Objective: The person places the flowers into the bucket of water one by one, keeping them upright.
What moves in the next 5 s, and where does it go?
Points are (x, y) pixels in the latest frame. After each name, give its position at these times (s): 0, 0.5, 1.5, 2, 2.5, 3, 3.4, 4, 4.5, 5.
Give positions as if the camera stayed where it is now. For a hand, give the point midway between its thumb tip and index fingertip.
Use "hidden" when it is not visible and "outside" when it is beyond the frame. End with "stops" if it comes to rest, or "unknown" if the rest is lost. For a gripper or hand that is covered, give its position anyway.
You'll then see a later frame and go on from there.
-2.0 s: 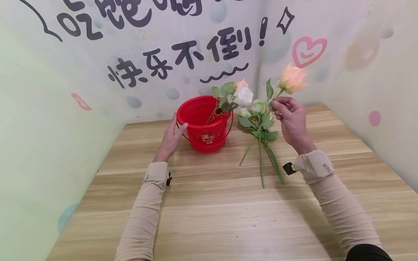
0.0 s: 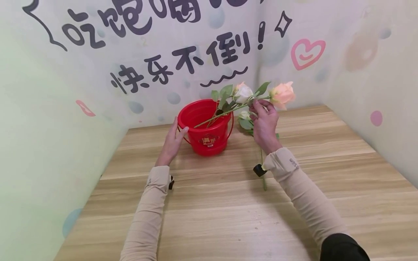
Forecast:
peach rose with green stem: (248, 104) (242, 105) (236, 109) (232, 111) (231, 111) stops
right hand: (255, 101) (247, 104) (234, 110) (230, 111) (229, 112) (228, 114) (232, 116) (250, 122) (265, 127) (263, 135)

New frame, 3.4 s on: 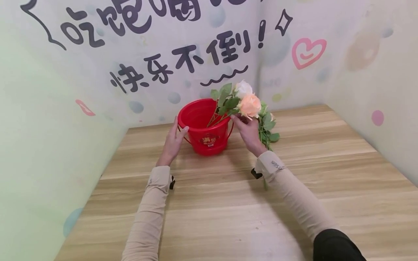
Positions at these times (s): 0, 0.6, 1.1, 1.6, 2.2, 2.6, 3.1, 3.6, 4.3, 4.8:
pale green rose: (261, 135) (261, 135) (261, 135) (261, 135) (260, 134) (259, 135) (259, 134) (260, 134) (261, 133) (267, 123)
right hand: (232, 115) (251, 121) (265, 126) (263, 134) (262, 138) (260, 140) (259, 140) (259, 138) (260, 137) (265, 126)

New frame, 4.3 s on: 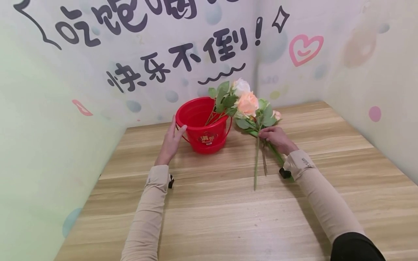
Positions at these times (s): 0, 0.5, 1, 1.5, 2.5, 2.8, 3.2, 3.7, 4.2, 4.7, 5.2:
pale green rose: (259, 130) (265, 121) (273, 111) (269, 104) (256, 101) (258, 99) (263, 98) (258, 99) (251, 100) (245, 102) (242, 104)
right hand: (258, 135) (263, 123) (270, 113) (266, 108) (248, 105) (249, 103) (253, 101) (247, 102) (241, 104) (237, 106) (233, 109)

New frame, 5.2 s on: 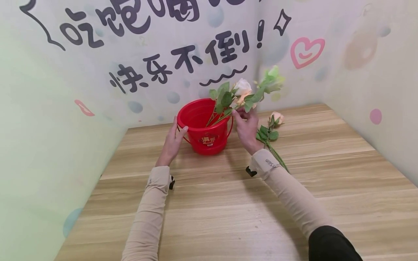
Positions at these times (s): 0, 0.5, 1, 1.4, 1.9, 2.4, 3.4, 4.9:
right hand: (234, 110) (230, 111) (228, 113) (228, 114) (227, 115) (227, 116) (251, 119) (269, 134)

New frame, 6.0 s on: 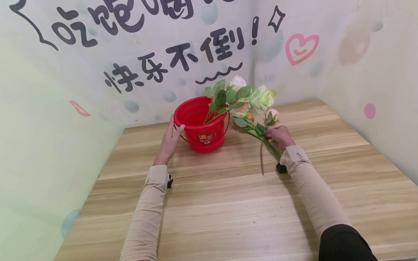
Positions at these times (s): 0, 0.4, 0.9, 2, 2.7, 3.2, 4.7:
pink rose with dark stem: (266, 130) (266, 129) (267, 128) (270, 114) (275, 100) (270, 96) (257, 96)
right hand: (263, 133) (264, 133) (265, 132) (269, 115) (275, 101) (270, 98) (254, 99)

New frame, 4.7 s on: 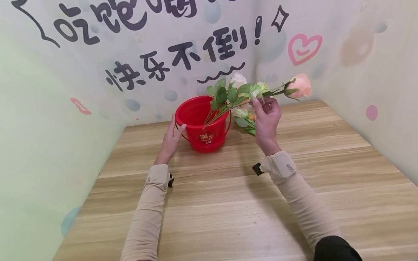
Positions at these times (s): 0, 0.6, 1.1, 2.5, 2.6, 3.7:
pink rose with dark stem: (260, 96) (256, 98) (247, 101) (235, 109) (234, 109) (229, 112)
right hand: (256, 100) (253, 100) (243, 104) (227, 111) (226, 111) (224, 112)

